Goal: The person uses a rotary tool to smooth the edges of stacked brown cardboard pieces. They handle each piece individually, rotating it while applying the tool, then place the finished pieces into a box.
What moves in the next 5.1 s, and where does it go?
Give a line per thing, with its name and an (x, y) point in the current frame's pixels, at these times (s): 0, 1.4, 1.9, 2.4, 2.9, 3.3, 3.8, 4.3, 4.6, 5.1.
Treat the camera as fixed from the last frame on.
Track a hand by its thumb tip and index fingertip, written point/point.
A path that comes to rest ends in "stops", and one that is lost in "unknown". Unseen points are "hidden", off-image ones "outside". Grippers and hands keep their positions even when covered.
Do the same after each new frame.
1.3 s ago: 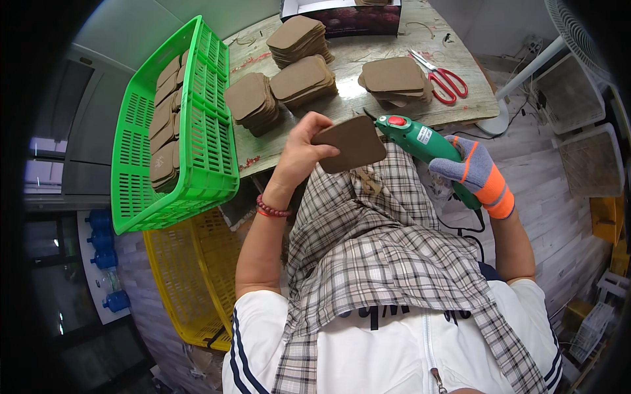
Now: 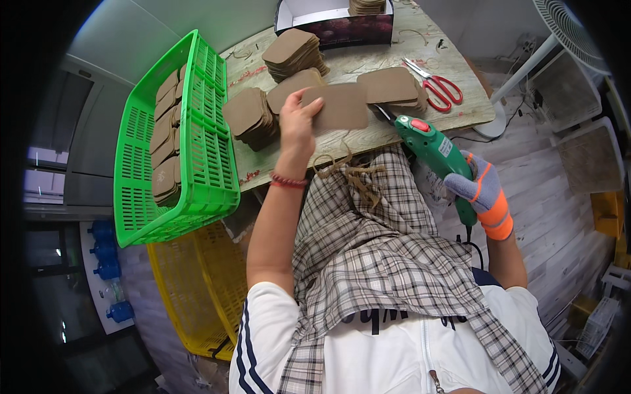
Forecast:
green electric cutter: (434, 151) (406, 146) (415, 131) (430, 149) (418, 153) (415, 163) (402, 166) (441, 146) (448, 149) (421, 159)
brown cardboard piece: (334, 106) (377, 87) (377, 87) (377, 87) (377, 87) (377, 87) (377, 87) (377, 87) hidden hidden
brown cardboard piece: (292, 88) (312, 91) (348, 111) (345, 132) (350, 158) (327, 156) (347, 179) (323, 111) (374, 80) (374, 80)
brown cardboard piece: hidden (293, 97) (293, 97) (293, 97) (293, 97) (293, 97) (293, 97) (293, 97) (293, 97) (305, 88)
left hand: (322, 98)/(315, 88) (320, 104)/(308, 92) (354, 124)/(344, 111) (337, 144)/(335, 123) (339, 163)/(343, 146) (319, 145)/(312, 136) (346, 168)/(344, 155) (313, 101)/(310, 91) (343, 77)/(332, 61) (294, 102)/(284, 85)
right hand: (443, 179)/(442, 163) (407, 166)/(414, 154) (417, 154)/(422, 148) (437, 171)/(439, 158) (424, 174)/(426, 161) (424, 183)/(424, 171) (409, 189)/(410, 171) (447, 168)/(447, 158) (452, 173)/(453, 162) (423, 181)/(428, 169)

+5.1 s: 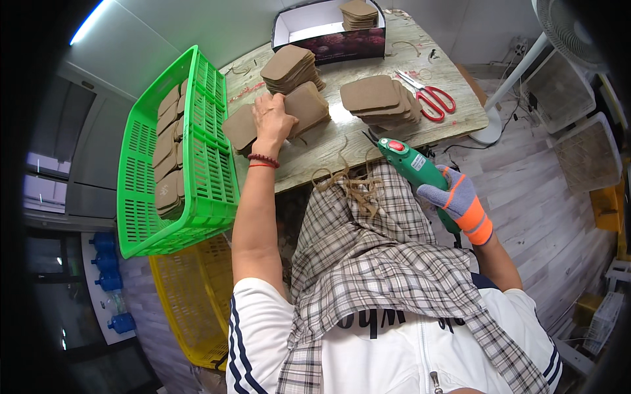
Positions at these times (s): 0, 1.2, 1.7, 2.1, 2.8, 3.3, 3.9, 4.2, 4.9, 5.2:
green electric cutter: (416, 168) (406, 147) (423, 159) (414, 169) (412, 169) (407, 180) (392, 176) (413, 159) (405, 164) (414, 162)
brown cardboard piece: (302, 104) (329, 137) (341, 157) (354, 175) (325, 172) (333, 178) (348, 195) (315, 160) (328, 144) (329, 138)
left hand: (292, 116)/(282, 100) (353, 141)/(336, 123) (346, 165)/(341, 138) (349, 181)/(353, 158) (326, 167)/(318, 156) (328, 170)/(322, 147) (343, 183)/(345, 129) (308, 154)/(302, 133) (312, 145)/(305, 138) (313, 139)/(306, 131)
right hand: (418, 190)/(423, 178) (410, 168)/(415, 161) (430, 181)/(432, 168) (419, 191)/(424, 174) (422, 189)/(422, 180) (418, 202)/(420, 184) (401, 198)/(401, 178) (416, 181)/(417, 168) (407, 185)/(412, 173) (416, 183)/(420, 170)

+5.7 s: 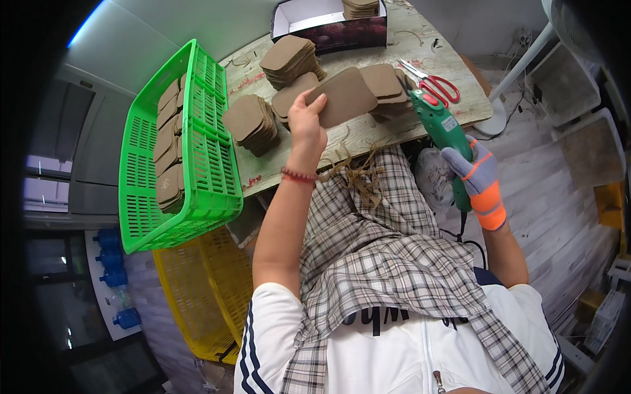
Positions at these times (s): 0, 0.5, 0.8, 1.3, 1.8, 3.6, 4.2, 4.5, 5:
green electric cutter: (443, 129) (429, 145) (415, 152) (402, 142) (403, 139) (414, 165) (404, 166) (404, 158) (436, 158)
brown cardboard piece: (341, 97) (369, 85) stops
brown cardboard piece: (293, 94) (300, 94) (305, 96) (290, 98) (319, 99) (328, 157) (347, 178) (340, 180) (369, 85)
left hand: (324, 94)/(322, 86) (284, 101)/(280, 93) (294, 104)/(284, 92) (302, 106)/(289, 96) (332, 109)/(323, 99) (318, 145)/(314, 136) (345, 167)/(347, 154) (338, 171)/(340, 149) (333, 85)/(319, 68)
right hand: (441, 152)/(446, 144) (431, 169)/(437, 157) (417, 177)/(425, 158) (405, 165)/(411, 154) (405, 163)/(412, 150) (424, 185)/(426, 171) (412, 190)/(414, 172) (411, 182)/(413, 164) (442, 186)/(443, 167)

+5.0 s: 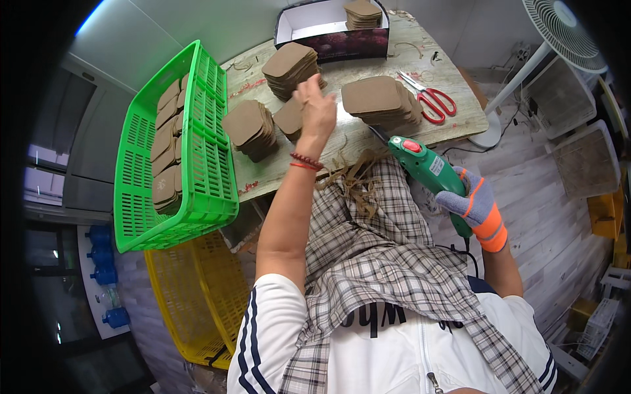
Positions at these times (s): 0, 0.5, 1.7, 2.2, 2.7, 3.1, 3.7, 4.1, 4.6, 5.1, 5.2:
green electric cutter: (432, 170) (414, 170) (401, 149) (414, 143) (419, 167) (415, 169) (405, 183) (393, 183) (424, 177) (412, 177) (411, 176)
brown cardboard piece: (291, 116) (301, 109) (317, 117) (336, 138) (347, 159) (339, 170) (330, 180) (343, 200) (322, 153) (343, 173) (343, 177)
left hand: (332, 94)/(319, 77) (284, 115)/(276, 105) (333, 125)/(322, 111) (342, 147)/(335, 131) (340, 167)/(343, 149) (330, 169)/(329, 155) (326, 167)/(323, 156) (343, 187)/(345, 172) (313, 140)/(310, 121) (341, 154)/(337, 130) (343, 156)/(339, 131)
right hand: (437, 198)/(439, 179) (417, 193)/(421, 179) (401, 173)/(409, 162) (418, 168)/(423, 156) (424, 193)/(429, 173) (420, 192)/(424, 174) (414, 206)/(417, 188) (399, 207)/(402, 186) (427, 200)/(430, 189) (415, 200)/(419, 183) (415, 200)/(420, 183)

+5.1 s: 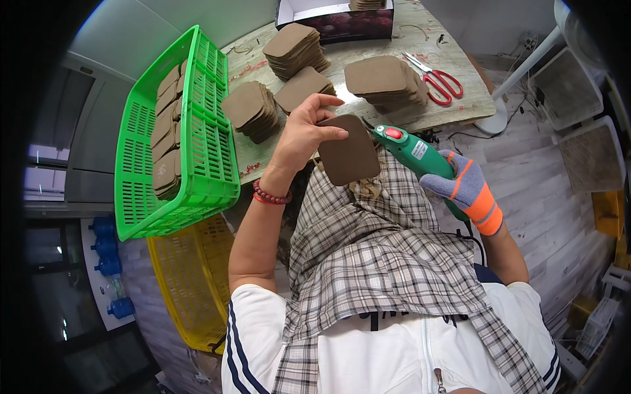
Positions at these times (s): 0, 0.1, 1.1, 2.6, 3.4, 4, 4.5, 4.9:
green electric cutter: (419, 157) (419, 156) (443, 161) (407, 133) (419, 116) (432, 145) (427, 147) (417, 158)
brown cardboard piece: (348, 150) (348, 153) (350, 79) (375, 72) stops
brown cardboard piece: (302, 88) (302, 88) (302, 88) (310, 85) (356, 105) (359, 132) (339, 142) (339, 148)
left hand: (346, 132)/(342, 108) (348, 134)/(344, 109) (328, 67)/(321, 63) (320, 95)/(304, 83) (365, 119)/(353, 103) (350, 145)/(354, 123) (330, 139)/(324, 125) (330, 135)/(325, 125)
right hand: (422, 181)/(427, 164) (422, 180)/(427, 163) (444, 186)/(447, 172) (409, 155)/(414, 148) (419, 138)/(426, 135) (438, 169)/(441, 154) (433, 170)/(437, 157) (426, 179)/(427, 165)

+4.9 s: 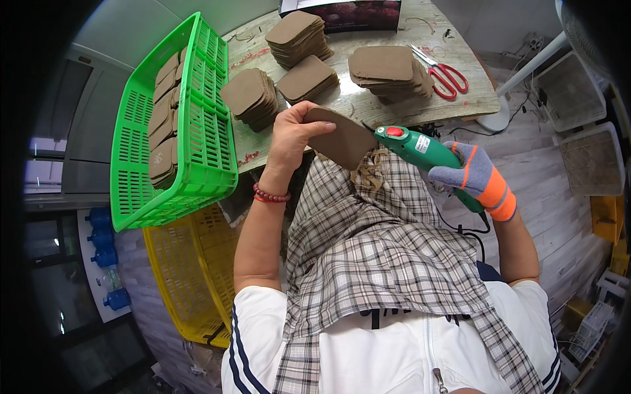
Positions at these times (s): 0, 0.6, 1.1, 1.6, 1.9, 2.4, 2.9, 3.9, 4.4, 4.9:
green electric cutter: (422, 151) (408, 146) (424, 153) (407, 137) (422, 119) (411, 130) (414, 121) (466, 143) (472, 71) (482, 79)
brown cardboard piece: (341, 138) (361, 164) (344, 135) (361, 150) (305, 89) (322, 83) (340, 89) (378, 68) (380, 93) (392, 101)
stack of brown cardboard pieces: (389, 74) (389, 74) (389, 74) (389, 74) (389, 74) (389, 74) (389, 74) (389, 74) (403, 76) (406, 80)
left hand: (333, 124)/(328, 114) (360, 149)/(365, 126) (339, 123)/(333, 107) (359, 135)/(359, 117) (304, 95)/(296, 86) (337, 91)/(319, 81) (358, 101)/(340, 87) (376, 64)/(367, 48) (378, 94)/(378, 64) (390, 101)/(382, 68)
right hand: (431, 173)/(431, 159) (417, 171)/(421, 153) (430, 177)/(434, 160) (413, 163)/(418, 144) (422, 145)/(429, 134) (411, 153)/(420, 142) (412, 144)/(421, 134) (463, 164)/(468, 157) (466, 80)/(481, 80) (405, 101)/(435, 85)

